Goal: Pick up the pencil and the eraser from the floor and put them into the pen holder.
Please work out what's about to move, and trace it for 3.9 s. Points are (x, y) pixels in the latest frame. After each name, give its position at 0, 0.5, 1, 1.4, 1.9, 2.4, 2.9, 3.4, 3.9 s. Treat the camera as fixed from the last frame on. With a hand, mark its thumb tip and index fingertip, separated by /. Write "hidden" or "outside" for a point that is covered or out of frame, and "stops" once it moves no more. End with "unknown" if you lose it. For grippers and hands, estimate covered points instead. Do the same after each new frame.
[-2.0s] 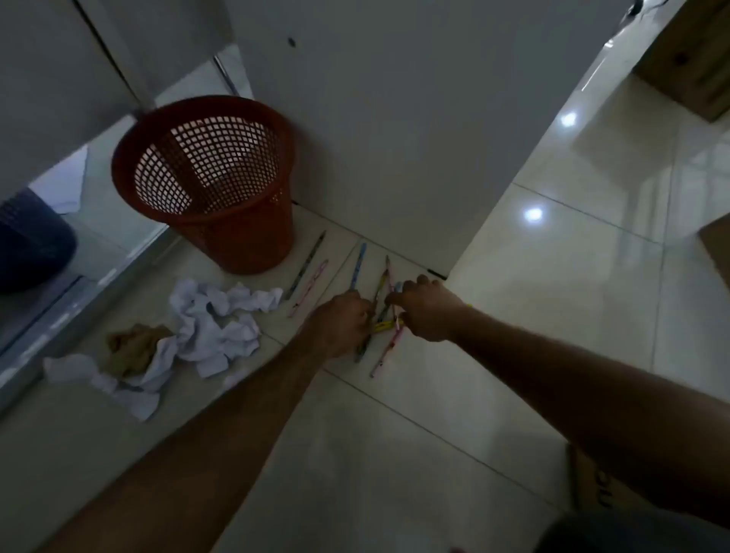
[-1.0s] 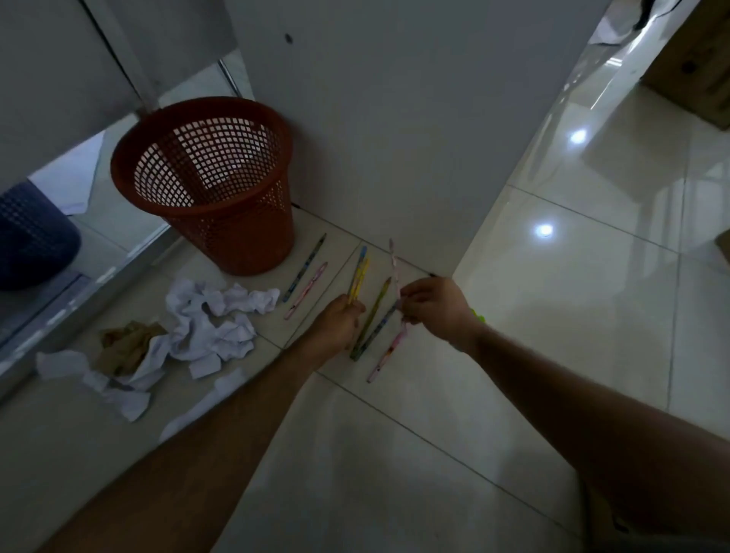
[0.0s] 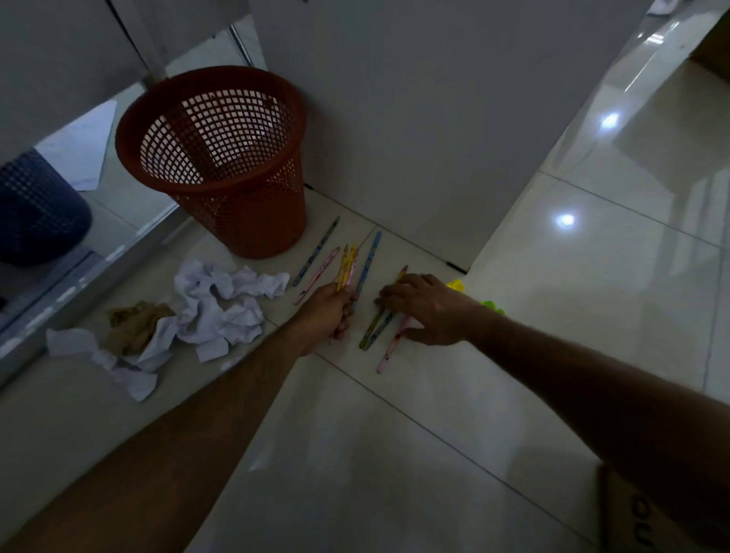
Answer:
bunch of yellow and pink pencils: (346, 277) (333, 283) (329, 291) (335, 252) outside hidden hidden hidden hidden
bunch of green, blue and pink pencils: (383, 320) (370, 323) (378, 307) (386, 265) hidden hidden hidden hidden hidden
left hand: (348, 288)/(354, 302) (329, 299)/(331, 309) (325, 304)/(339, 313) (337, 259)/(337, 274) outside unknown
right hand: (403, 332)/(378, 296) (389, 316)/(390, 310) (402, 321)/(399, 311) (372, 254)/(369, 265) outside unknown

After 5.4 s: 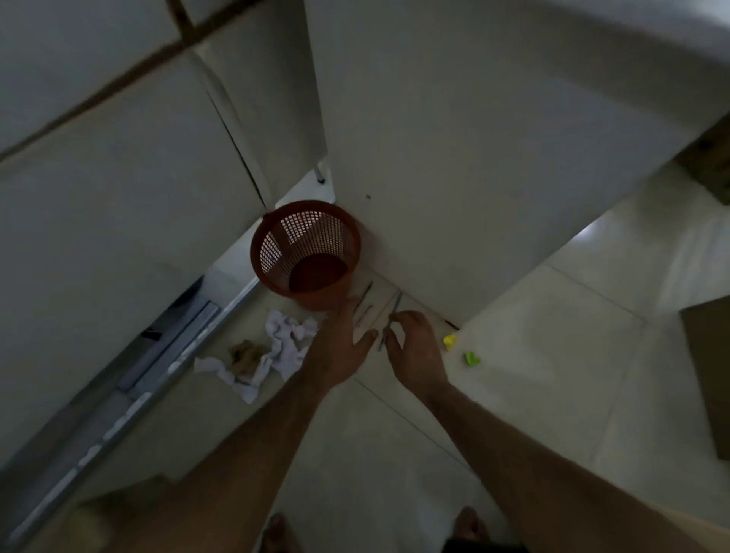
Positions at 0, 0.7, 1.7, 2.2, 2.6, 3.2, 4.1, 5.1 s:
bunch of blue, dark green and pink pencils: (374, 312) (377, 309) (378, 317) (372, 318) (375, 310) (380, 295) hidden outside
left hand: (375, 329)/(360, 295) (356, 325)/(357, 308) (372, 333)/(373, 330) (366, 339)/(371, 334) (377, 321)/(379, 324) (387, 291)/(402, 289) unknown
right hand: (388, 332)/(391, 322) (385, 329)/(391, 328) (375, 330)/(380, 330) (379, 338)/(382, 332) (377, 329)/(378, 326) (374, 314)/(365, 303) unknown

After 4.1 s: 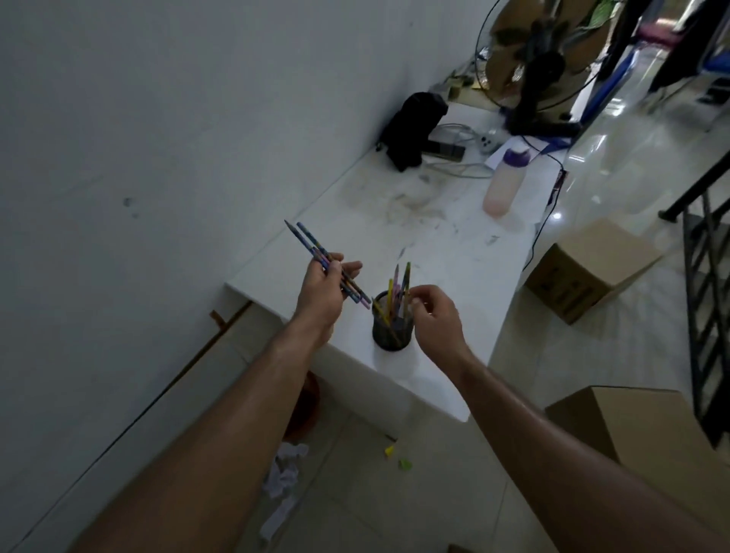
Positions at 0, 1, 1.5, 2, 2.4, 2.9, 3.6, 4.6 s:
bunch of blue, dark green and pink pencils: (328, 265) (379, 293) stops
yellow eraser: (389, 450) (389, 450) (389, 450) (389, 450) (389, 450) (388, 452) (378, 462) (382, 342)
green eraser: (405, 464) (405, 464) (405, 464) (405, 463) (406, 463) (406, 462) (394, 467) (405, 336)
left hand: (332, 264)/(343, 261) (384, 313)/(374, 289) (349, 367)/(337, 347) (299, 453)/(291, 434) (340, 470)/(336, 451) (385, 465)/(387, 448) (380, 470)/(378, 454) (394, 348)/(391, 327)
right hand: (416, 298)/(407, 295) (425, 319)/(427, 305) (387, 359)/(387, 355) (333, 440)/(334, 431) (365, 463)/(368, 454) (398, 466)/(401, 457) (384, 473)/(387, 464) (396, 346)/(399, 334)

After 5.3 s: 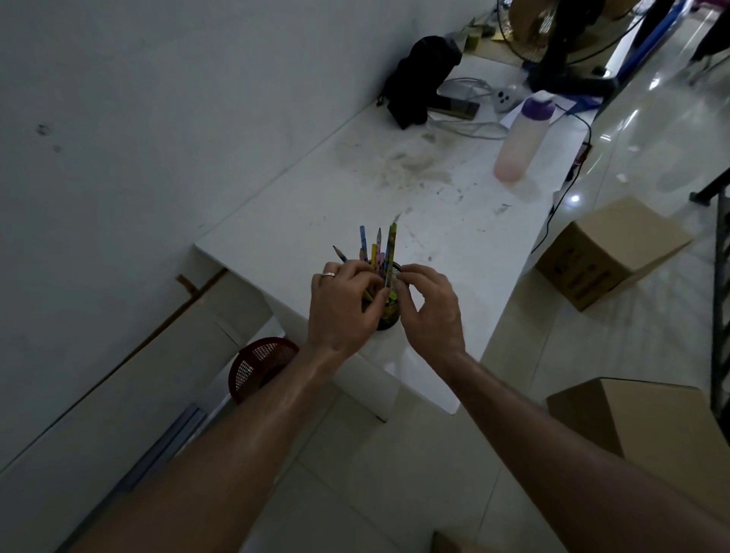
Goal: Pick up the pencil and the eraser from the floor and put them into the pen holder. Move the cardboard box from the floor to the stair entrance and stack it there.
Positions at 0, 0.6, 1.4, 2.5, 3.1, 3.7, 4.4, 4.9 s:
cardboard box with center seam: (451, 544) (451, 544) (451, 544) (451, 544) outside outside outside hidden
left hand: (386, 290)/(379, 281) (220, 384)/(198, 343) outside outside outside outside outside unknown
right hand: (399, 286)/(398, 277) (238, 369)/(242, 342) outside outside outside outside unknown

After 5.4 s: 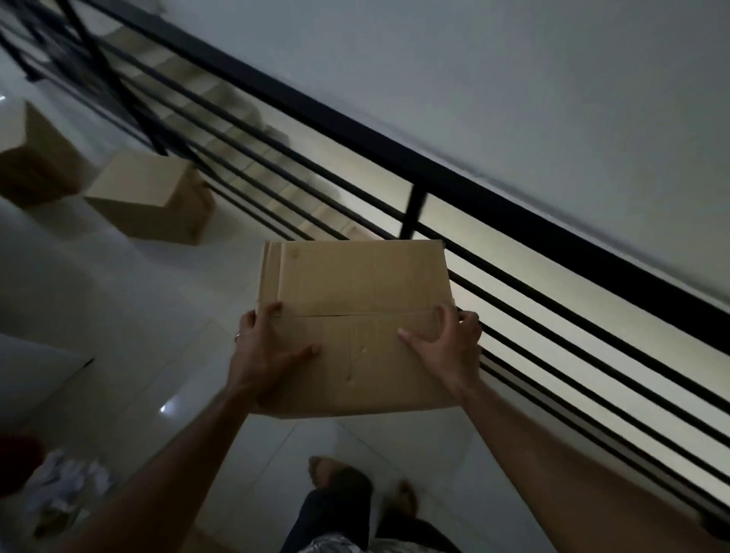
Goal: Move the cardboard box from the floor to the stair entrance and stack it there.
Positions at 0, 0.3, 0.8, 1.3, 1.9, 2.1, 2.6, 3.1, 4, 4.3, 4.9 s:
cardboard box with center seam: (356, 325) (475, 371) (627, 422) outside outside outside outside outside outside stops
left hand: (320, 348)/(280, 303) (412, 368)/(384, 318) (547, 402)/(535, 340) outside outside outside outside outside outside/(695, 549) outside/(700, 548) outside
right hand: (400, 332)/(436, 311) (503, 377)/(542, 368) (664, 449)/(719, 470) outside outside outside outside outside outside outside outside

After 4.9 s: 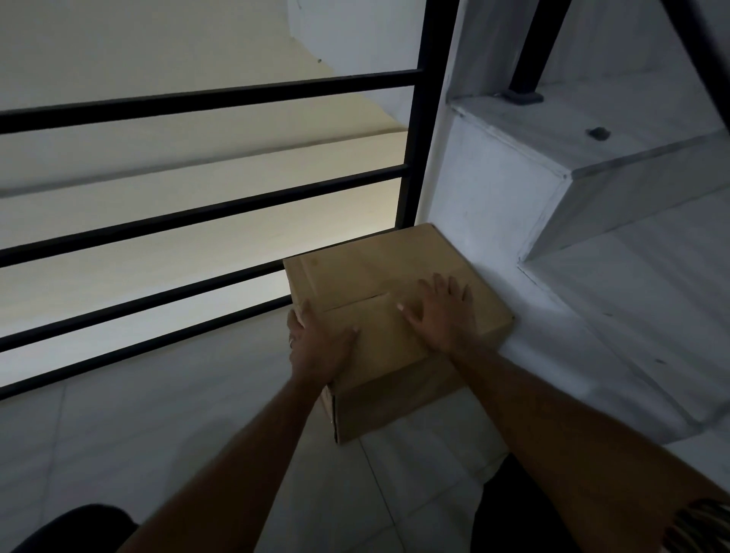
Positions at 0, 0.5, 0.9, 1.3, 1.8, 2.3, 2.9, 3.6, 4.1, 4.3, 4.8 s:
cardboard box with center seam: (394, 319) (389, 300) (389, 300) (389, 300) hidden hidden hidden hidden hidden hidden hidden
left hand: (358, 328)/(305, 299) (256, 227)/(181, 163) unknown
right hand: (400, 303)/(419, 281) (308, 198)/(338, 162) unknown

